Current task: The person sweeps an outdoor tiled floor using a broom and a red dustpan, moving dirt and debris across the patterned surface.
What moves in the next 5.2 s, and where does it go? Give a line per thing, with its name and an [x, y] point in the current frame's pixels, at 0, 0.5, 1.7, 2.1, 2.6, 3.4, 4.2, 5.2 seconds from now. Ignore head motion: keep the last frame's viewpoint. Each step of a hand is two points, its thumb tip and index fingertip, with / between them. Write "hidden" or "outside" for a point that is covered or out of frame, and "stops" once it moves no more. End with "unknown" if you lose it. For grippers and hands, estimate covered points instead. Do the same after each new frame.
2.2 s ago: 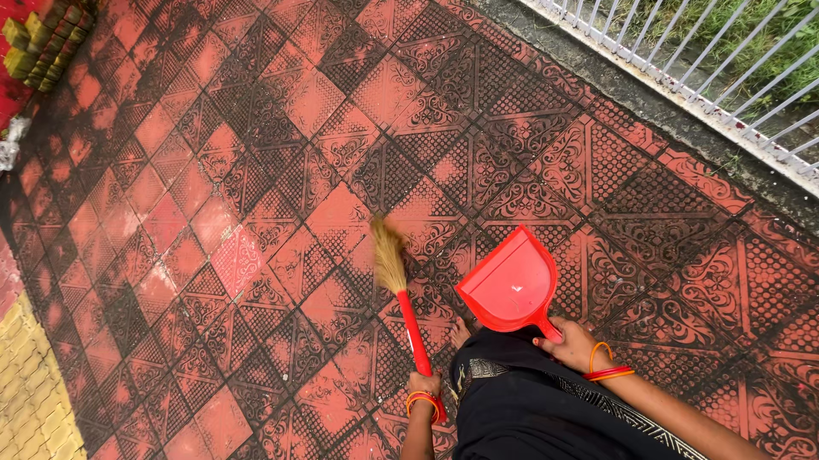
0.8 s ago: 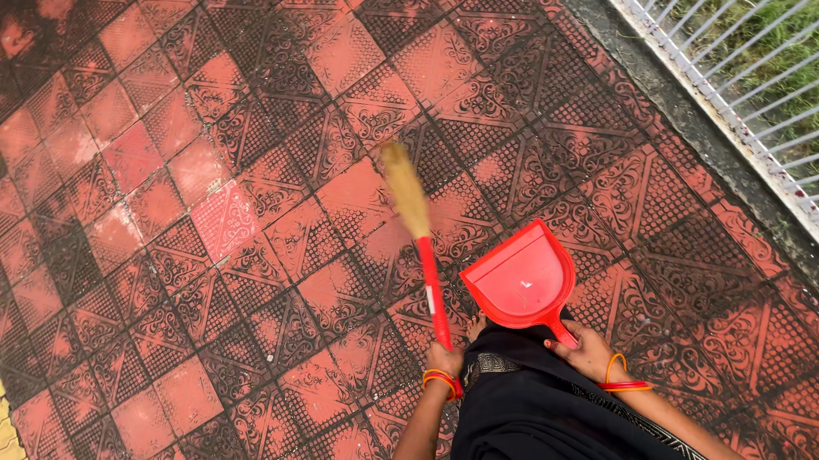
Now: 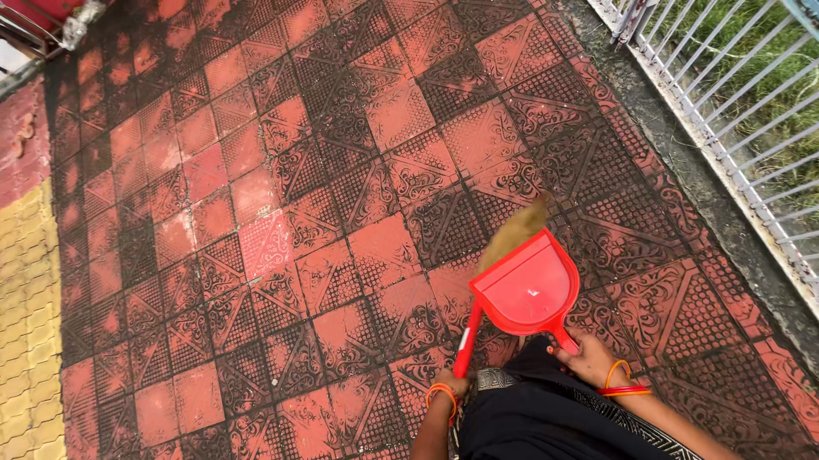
grass broom with red handle: [488, 266] [452, 249] [343, 266] [485, 183] [431, 167] [475, 145] [340, 195] [422, 109]
red plastic dustpan: [529, 289] [524, 263] [467, 233] [455, 227] [445, 181] [430, 159] [427, 141] [390, 141]
left hand: [470, 375]/[461, 380] [472, 352]/[455, 352] [388, 323]/[382, 325] [459, 283]/[455, 277] [425, 272]/[423, 275] [446, 233]/[445, 234] [381, 230]/[362, 228] [404, 207]/[398, 211]
right hand: [552, 350]/[552, 336] [547, 320]/[551, 313] [487, 277]/[498, 267] [475, 272]/[495, 255] [469, 222]/[476, 213] [462, 189]/[465, 183] [454, 174]/[467, 161] [413, 168]/[426, 160]

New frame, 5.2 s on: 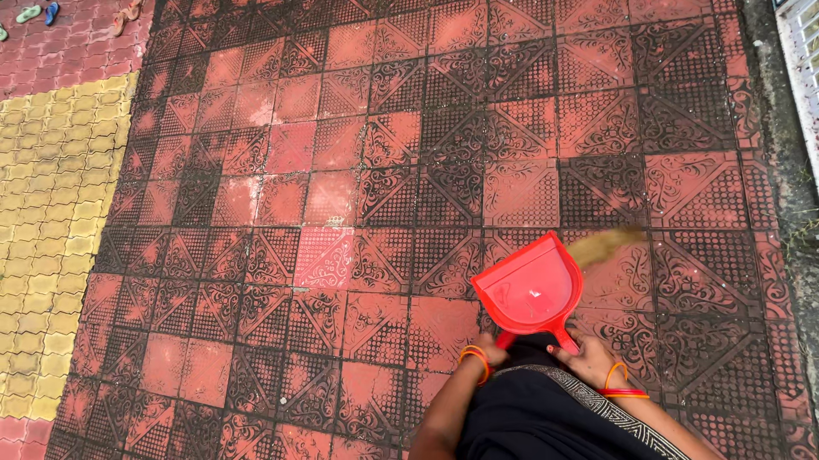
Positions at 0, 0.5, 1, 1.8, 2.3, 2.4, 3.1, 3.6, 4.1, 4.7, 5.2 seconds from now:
grass broom with red handle: [578, 254] [377, 291] [553, 245] [404, 252] [522, 180] [553, 185] [386, 255] [462, 146] [489, 154] [328, 256] [423, 200]
red plastic dustpan: [531, 289] [507, 284] [501, 271] [465, 206] [466, 198] [468, 195] [465, 194] [456, 194] [456, 192] [420, 213] [401, 239]
left hand: [509, 357]/[497, 349] [413, 367]/[409, 370] [496, 341]/[483, 332] [426, 326]/[414, 333] [496, 261]/[486, 261] [515, 255]/[503, 243] [438, 294]/[426, 306] [476, 262]/[465, 268] [464, 240]/[460, 249] [387, 302]/[378, 306] [437, 319]/[425, 328]
right hand: [550, 349]/[563, 331] [527, 341]/[538, 327] [518, 329]/[532, 315] [500, 244]/[503, 237] [509, 228]/[507, 223] [510, 225]/[508, 217] [503, 220]/[503, 210] [498, 223]/[499, 216] [490, 224]/[493, 213] [455, 240]/[462, 227] [441, 261]/[446, 251]

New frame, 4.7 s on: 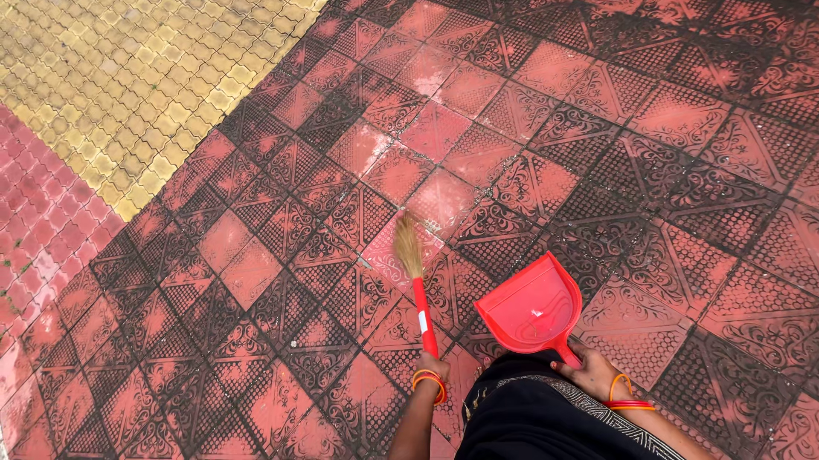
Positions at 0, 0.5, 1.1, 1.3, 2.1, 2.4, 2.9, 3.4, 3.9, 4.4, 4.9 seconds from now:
grass broom with red handle: [417, 279] [541, 292] [380, 300] [439, 254] [451, 292] [412, 269] [590, 224] [452, 239] [399, 209] [541, 180] [438, 199]
red plastic dustpan: [532, 309] [498, 319] [488, 290] [495, 269] [533, 256] [541, 246] [543, 216] [512, 215] [493, 209] [477, 166] [475, 164]
left hand: [443, 361]/[432, 356] [482, 416]/[463, 411] [424, 369]/[418, 371] [467, 346]/[459, 350] [465, 361]/[451, 364] [469, 322]/[461, 327] [544, 291]/[528, 283] [445, 311]/[436, 312] [436, 277]/[425, 282] [508, 234]/[498, 234] [469, 245]/[460, 252]
right hand: [554, 366]/[565, 352] [526, 375]/[534, 363] [516, 334]/[524, 308] [528, 315]/[532, 300] [569, 297]/[569, 286] [576, 288]/[576, 280] [566, 260]/[570, 254] [535, 253]/[543, 250] [515, 245]/[523, 242] [505, 199]/[508, 194] [522, 183]/[515, 186]

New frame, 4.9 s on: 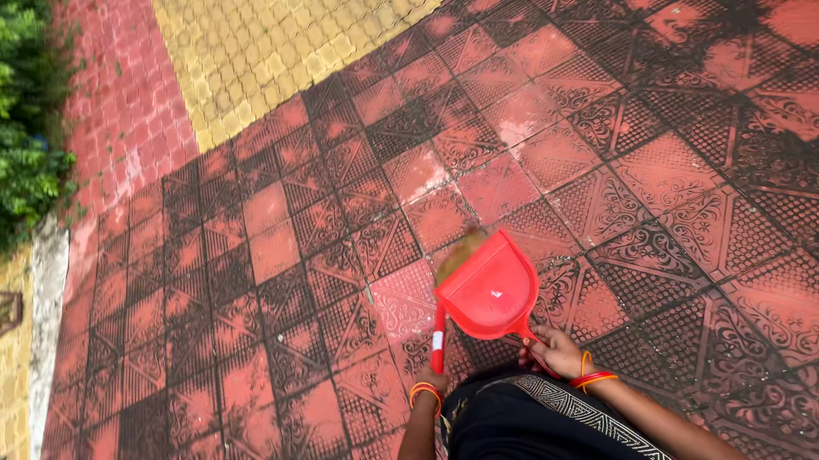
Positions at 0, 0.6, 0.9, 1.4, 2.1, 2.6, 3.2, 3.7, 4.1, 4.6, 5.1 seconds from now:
grass broom with red handle: [442, 300] [363, 396] [423, 340] [448, 288] [500, 257] [363, 363] [429, 275] [345, 287] [285, 357] [400, 245] [324, 274]
red plastic dustpan: [491, 290] [494, 316] [511, 318] [516, 317] [517, 302] [507, 299] [472, 281] [435, 283] [429, 286] [416, 277] [426, 229]
left hand: [447, 370]/[438, 368] [427, 440]/[427, 456] [486, 402]/[479, 406] [482, 387]/[450, 368] [502, 373]/[488, 374] [420, 409]/[419, 419] [441, 341]/[433, 343] [373, 371]/[366, 377] [335, 373]/[334, 381] [410, 345]/[400, 340] [370, 328]/[365, 335]
right hand: [529, 341]/[522, 336] [536, 366]/[534, 343] [548, 367]/[551, 354] [554, 367]/[550, 354] [549, 350]/[550, 335] [537, 341]/[540, 335] [490, 319]/[503, 304] [455, 320]/[463, 321] [448, 321]/[456, 321] [437, 307]/[445, 307] [449, 258]/[454, 259]

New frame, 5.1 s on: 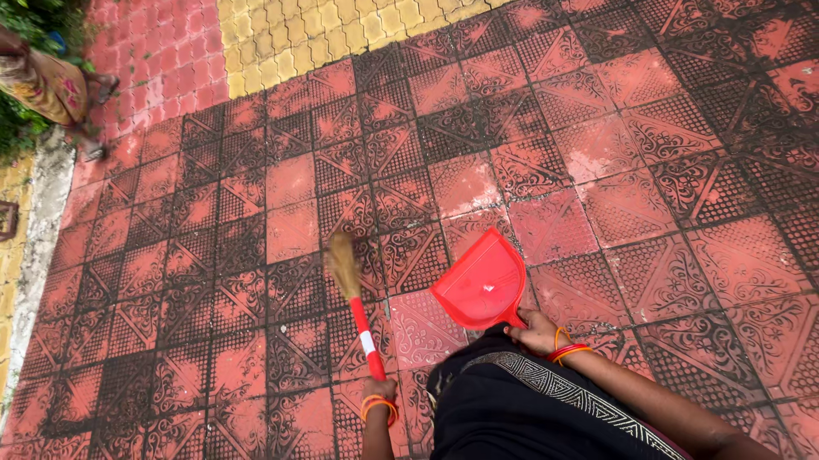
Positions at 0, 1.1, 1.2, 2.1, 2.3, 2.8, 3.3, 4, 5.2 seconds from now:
grass broom with red handle: [354, 300] [347, 257] [309, 263] [445, 207] [358, 235] [371, 226] [493, 173] [339, 194] [338, 174]
red plastic dustpan: [484, 285] [449, 269] [442, 267] [418, 247] [426, 228] [457, 213] [463, 208] [462, 185] [419, 146]
left hand: [395, 377]/[388, 381] [357, 354]/[350, 354] [341, 338]/[334, 340] [388, 329]/[381, 322] [358, 325]/[349, 324] [402, 278]/[394, 281] [430, 275]/[427, 266] [367, 244]/[361, 246] [358, 227]/[351, 233]
right hand: [506, 329]/[509, 327] [464, 308]/[473, 303] [458, 307]/[464, 309] [431, 282]/[439, 275] [442, 264]/[448, 263] [470, 245]/[476, 250] [479, 242]/[482, 247] [465, 218]/[480, 216] [439, 178]/[443, 178]

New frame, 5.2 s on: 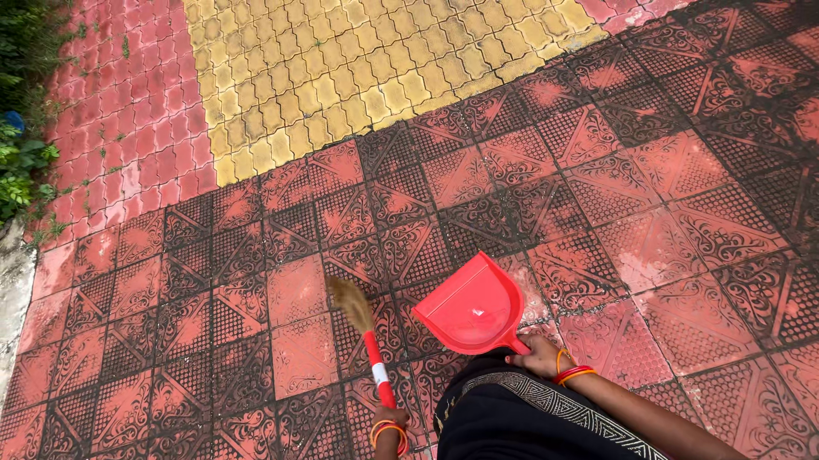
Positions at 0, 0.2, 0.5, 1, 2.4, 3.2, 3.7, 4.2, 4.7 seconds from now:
grass broom with red handle: [369, 333] [442, 285] [528, 256] [369, 302] [303, 268] [430, 220] [359, 234] [495, 200] [318, 195]
red plastic dustpan: [473, 309] [486, 308] [498, 303] [503, 298] [457, 285] [434, 256] [460, 221] [453, 221] [437, 190]
left hand: [403, 410]/[393, 413] [452, 399]/[439, 391] [486, 372]/[478, 362] [405, 385]/[391, 392] [334, 331]/[323, 332] [383, 332]/[371, 329] [406, 287]/[397, 291] [435, 276]/[429, 270] [346, 258]/[336, 264]
right hand: [509, 361]/[508, 350] [523, 359]/[523, 351] [532, 351]/[538, 333] [539, 345]/[540, 333] [477, 331]/[485, 327] [462, 294]/[472, 294] [488, 255]/[491, 255] [483, 251]/[487, 248] [451, 224]/[461, 224]

